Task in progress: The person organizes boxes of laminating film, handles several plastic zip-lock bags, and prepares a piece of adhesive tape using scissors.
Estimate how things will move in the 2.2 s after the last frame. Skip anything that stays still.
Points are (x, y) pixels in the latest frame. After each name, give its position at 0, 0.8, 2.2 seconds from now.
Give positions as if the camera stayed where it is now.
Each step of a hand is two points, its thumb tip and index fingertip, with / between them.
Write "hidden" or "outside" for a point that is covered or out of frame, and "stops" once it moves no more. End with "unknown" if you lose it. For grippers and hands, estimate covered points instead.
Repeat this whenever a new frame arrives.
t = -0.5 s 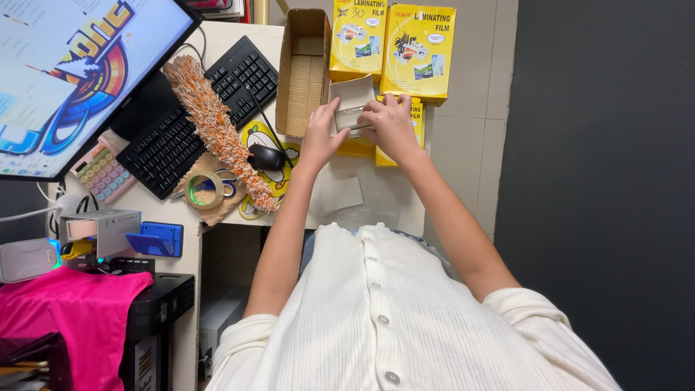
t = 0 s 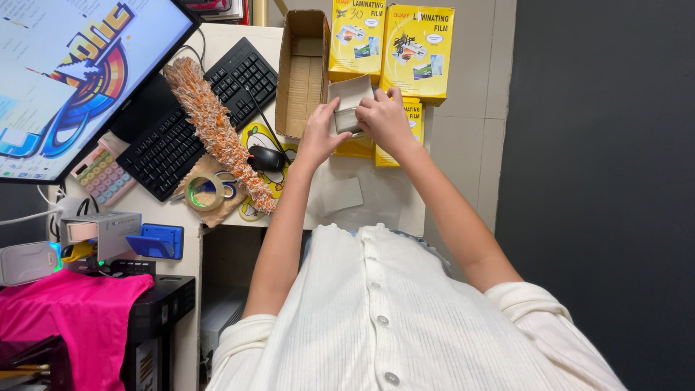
left hand: (350, 137)/(338, 97) (351, 134)/(339, 99) (349, 137)/(348, 122)
right hand: (362, 124)/(364, 121) (367, 119)/(371, 117) (377, 113)/(379, 94)

